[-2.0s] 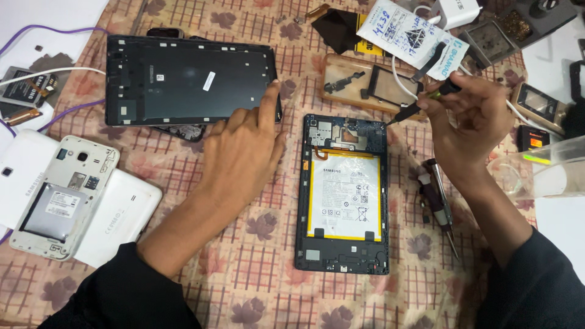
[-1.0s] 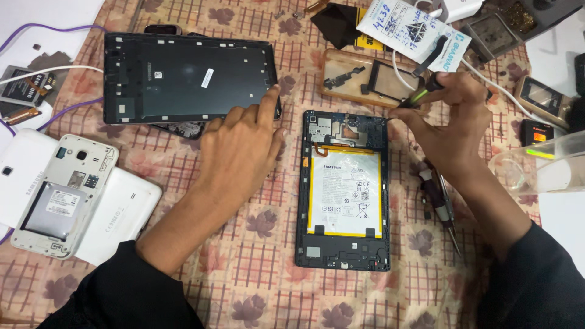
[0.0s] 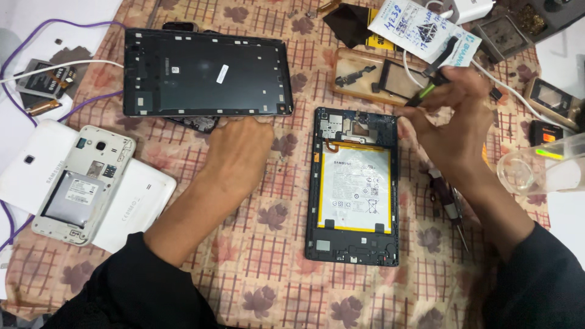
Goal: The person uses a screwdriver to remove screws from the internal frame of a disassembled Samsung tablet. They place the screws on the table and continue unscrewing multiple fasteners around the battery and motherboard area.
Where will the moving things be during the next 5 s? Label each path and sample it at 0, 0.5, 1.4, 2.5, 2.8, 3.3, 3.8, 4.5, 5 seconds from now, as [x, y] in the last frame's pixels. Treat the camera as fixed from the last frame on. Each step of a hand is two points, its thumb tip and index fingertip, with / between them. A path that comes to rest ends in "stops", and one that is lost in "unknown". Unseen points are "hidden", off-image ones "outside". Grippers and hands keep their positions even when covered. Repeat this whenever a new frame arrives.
green and black precision screwdriver: [425, 92] [430, 80] [434, 87] [451, 141] [451, 158] [443, 165] [449, 165] [424, 96] [422, 116]
left hand: [251, 143]/[256, 145] [276, 136]/[270, 122] [311, 144]/[314, 132] [340, 166]/[340, 145] [345, 173]/[345, 153] [344, 172]/[342, 154] [344, 161]/[353, 134] [318, 123]/[325, 115] [317, 124]/[322, 113]
right hand: [405, 99]/[449, 62] [424, 98]/[461, 63] [415, 97]/[466, 57] [403, 143]/[511, 105] [402, 159]/[517, 137] [391, 173]/[472, 140] [390, 175]/[407, 149] [402, 114]/[454, 75] [401, 132]/[447, 96]

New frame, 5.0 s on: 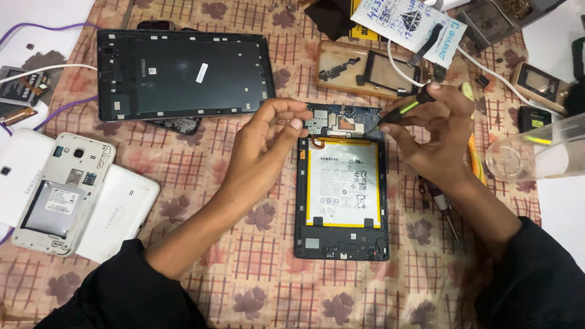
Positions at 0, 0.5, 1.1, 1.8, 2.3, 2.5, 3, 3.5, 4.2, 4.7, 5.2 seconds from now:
green and black precision screwdriver: [406, 109] [403, 108] [403, 109] [401, 108] [405, 104] [409, 101] [400, 98] [395, 106] [429, 152] [430, 177] [425, 183]
left hand: [300, 121]/[305, 109] [299, 123]/[304, 107] [253, 151]/[253, 149] [241, 165]/[240, 164] [249, 146]/[269, 125] [246, 141]/[279, 125] [255, 143]/[276, 125] [285, 140]/[291, 133] [328, 173]/[327, 153] [330, 178]/[330, 155] [328, 176]/[333, 155]
right hand: [387, 125]/[429, 87] [383, 124]/[427, 86] [392, 118]/[424, 90] [401, 118]/[428, 94] [385, 114]/[429, 78] [395, 113]/[434, 78] [382, 113]/[429, 77] [377, 115]/[413, 82] [397, 152]/[500, 127] [393, 186]/[419, 166] [391, 186]/[407, 170]

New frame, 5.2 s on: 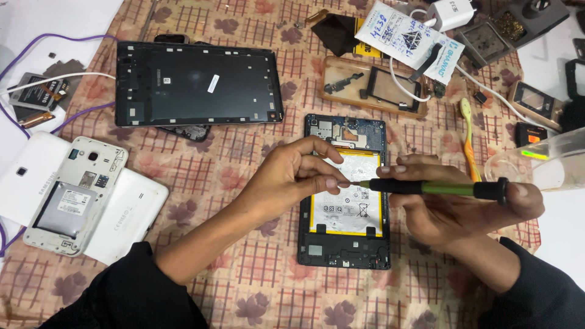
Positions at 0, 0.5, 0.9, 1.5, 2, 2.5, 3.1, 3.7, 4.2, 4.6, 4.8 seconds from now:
green and black precision screwdriver: [431, 188] [409, 103] [396, 100] [385, 98] [380, 90] [382, 93] [380, 84] [374, 87] [373, 95] [375, 94] [370, 90]
left hand: [336, 181]/[341, 161] [326, 156]/[325, 129] [321, 155]/[319, 125] [316, 153]/[314, 123] [249, 156]/[265, 154] [258, 156]/[269, 158] [260, 165]/[269, 155] [287, 178]/[306, 162] [309, 184]/[317, 174] [329, 192]/[320, 182] [330, 186]/[321, 177]
right hand: [398, 191]/[413, 176] [392, 108]/[444, 80] [385, 112]/[420, 82] [375, 107]/[403, 73] [373, 91]/[401, 64] [370, 95]/[405, 68] [370, 101]/[400, 66] [364, 104]/[391, 66] [359, 102]/[388, 66] [359, 103]/[394, 63] [368, 110]/[390, 70]

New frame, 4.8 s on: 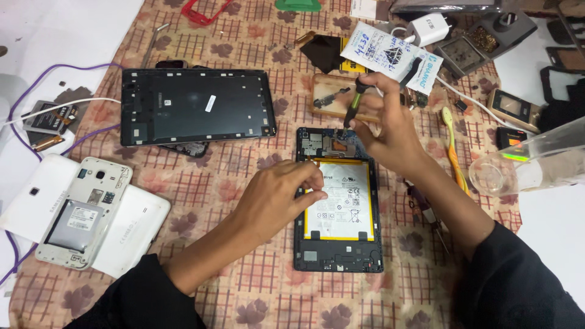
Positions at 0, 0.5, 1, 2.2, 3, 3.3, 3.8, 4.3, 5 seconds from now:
green and black precision screwdriver: [354, 103] [376, 104] [386, 134] [362, 104] [357, 105] [352, 101] stops
left hand: [322, 195]/[313, 186] [311, 175]/[308, 162] [311, 167]/[304, 153] [292, 147]/[289, 131] [293, 145]/[288, 128] [289, 143]/[286, 128] [290, 149]/[292, 135] [295, 152]/[293, 134] [238, 165]/[251, 151]
right hand: [354, 122]/[369, 85] [352, 116]/[407, 79] [357, 146]/[429, 108] [351, 118]/[381, 84] [351, 117]/[375, 83] [346, 111]/[370, 77] [337, 107]/[359, 66] [335, 111]/[361, 70] [340, 107]/[362, 70]

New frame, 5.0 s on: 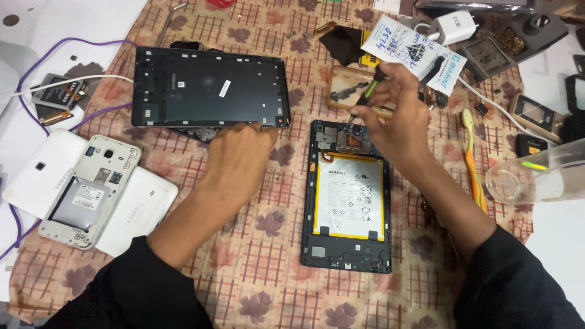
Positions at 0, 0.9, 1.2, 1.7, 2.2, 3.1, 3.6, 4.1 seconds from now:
green and black precision screwdriver: [368, 92] [366, 93] [362, 94] [377, 95] [378, 89] [373, 99] [393, 120] [403, 131]
left hand: [249, 152]/[263, 138] [252, 154]/[257, 154] [253, 150]/[261, 145] [256, 157]/[271, 151] [265, 167]/[270, 171] [275, 165]/[280, 163] [314, 160]/[315, 157] [318, 152]/[323, 151]
right hand: [357, 100]/[386, 62] [358, 104]/[380, 70] [359, 104]/[379, 73] [361, 97]/[399, 64] [360, 101]/[401, 62] [350, 114]/[401, 75] [366, 126]/[441, 94] [372, 135]/[464, 110]

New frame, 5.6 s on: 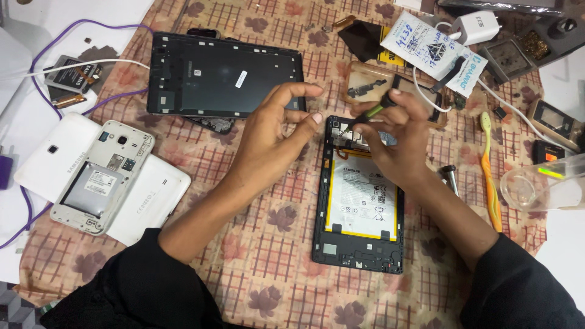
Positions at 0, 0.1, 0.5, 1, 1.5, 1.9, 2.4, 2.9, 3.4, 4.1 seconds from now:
green and black precision screwdriver: [371, 112] [368, 110] [370, 93] [371, 100] [364, 93] [365, 99] [360, 103] [359, 99] [364, 111] [442, 110]
left hand: [321, 118]/[321, 94] [320, 121]/[321, 101] [283, 139]/[284, 130] [278, 145]/[285, 140] [276, 157]/[278, 160] [280, 165]/[279, 163] [274, 147]/[306, 124] [295, 142]/[310, 126] [308, 148]/[314, 137] [332, 139]/[333, 96]
right hand: [360, 121]/[394, 88] [362, 121]/[391, 88] [370, 101]/[391, 66] [357, 107]/[389, 72] [359, 111]/[383, 74] [353, 115]/[381, 75] [346, 119]/[377, 77] [350, 118]/[378, 81] [339, 122]/[380, 82] [408, 118]/[514, 96]

